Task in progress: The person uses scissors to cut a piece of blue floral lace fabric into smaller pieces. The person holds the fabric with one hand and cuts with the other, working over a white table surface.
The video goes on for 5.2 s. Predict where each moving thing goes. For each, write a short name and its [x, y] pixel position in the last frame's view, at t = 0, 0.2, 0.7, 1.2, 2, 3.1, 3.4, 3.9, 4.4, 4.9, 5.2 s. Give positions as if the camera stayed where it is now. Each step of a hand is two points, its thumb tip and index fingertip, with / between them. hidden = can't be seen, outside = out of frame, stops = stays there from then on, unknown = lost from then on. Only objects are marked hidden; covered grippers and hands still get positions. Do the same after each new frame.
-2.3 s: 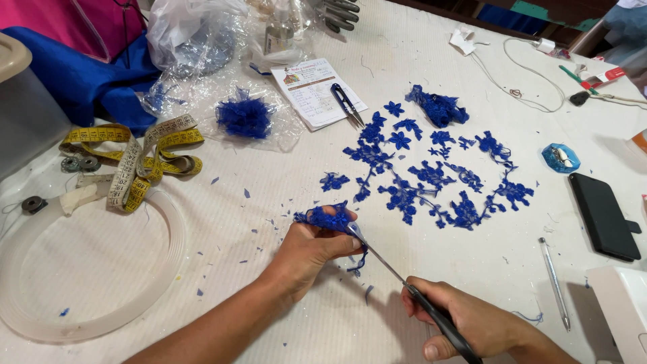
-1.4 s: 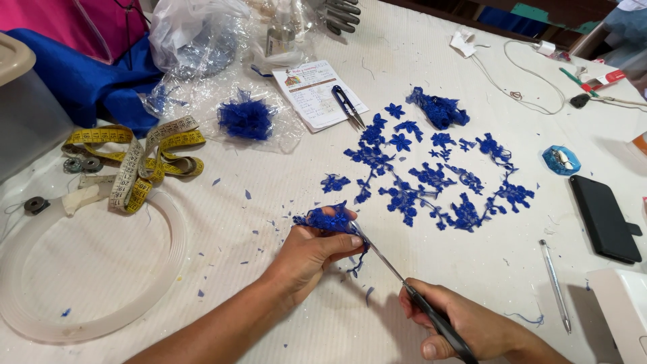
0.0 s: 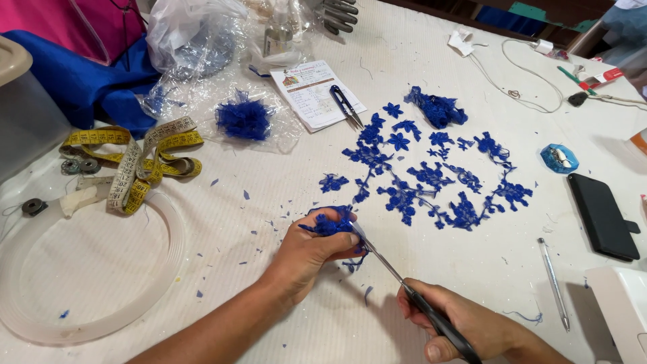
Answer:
left hand: [358, 238]/[349, 225] [359, 241]/[349, 226] [360, 240]/[345, 226] [362, 239]/[348, 228] [363, 240]/[349, 228] [360, 236]/[346, 220] [356, 233]/[344, 215] [355, 233]/[342, 211] [354, 233]/[345, 209] [368, 254]/[351, 232] [371, 257]/[331, 228]
right hand: [431, 344]/[395, 310] [426, 345]/[391, 305] [424, 345]/[397, 310] [418, 341]/[390, 309] [412, 343]/[389, 307] [410, 341]/[391, 307] [411, 340]/[389, 306] [409, 342]/[392, 310] [412, 341]/[385, 297] [413, 342]/[390, 310] [415, 340]/[396, 311]

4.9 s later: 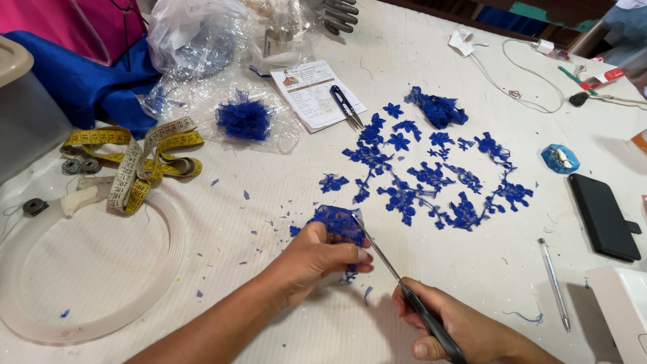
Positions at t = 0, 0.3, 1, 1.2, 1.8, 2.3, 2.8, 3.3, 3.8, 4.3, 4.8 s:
black-handled scissors: [404, 286] [407, 285] [408, 284] [416, 288] [416, 322] [417, 327] [414, 328] [412, 329] [413, 329] [423, 324] [422, 322]
blue floral lace piece with sheer mesh: [337, 224] [337, 226] [339, 221] [334, 215] [327, 251] stops
left hand: [369, 254]/[351, 232] [372, 257]/[331, 228] [354, 225]/[355, 218] [343, 220]/[345, 215] [334, 273]/[324, 273] [334, 280]/[324, 277] [335, 283]/[329, 283] [335, 282]/[329, 282] [336, 284]/[328, 281] [336, 277]/[326, 276] [336, 277]/[332, 275]
right hand: [413, 343]/[391, 310] [415, 340]/[396, 311] [421, 343]/[398, 311] [437, 339]/[401, 313] outside/[424, 354] outside/[425, 357] outside/[425, 358] outside/[425, 356] outside/[423, 357] outside/[430, 354] outside/[425, 351]

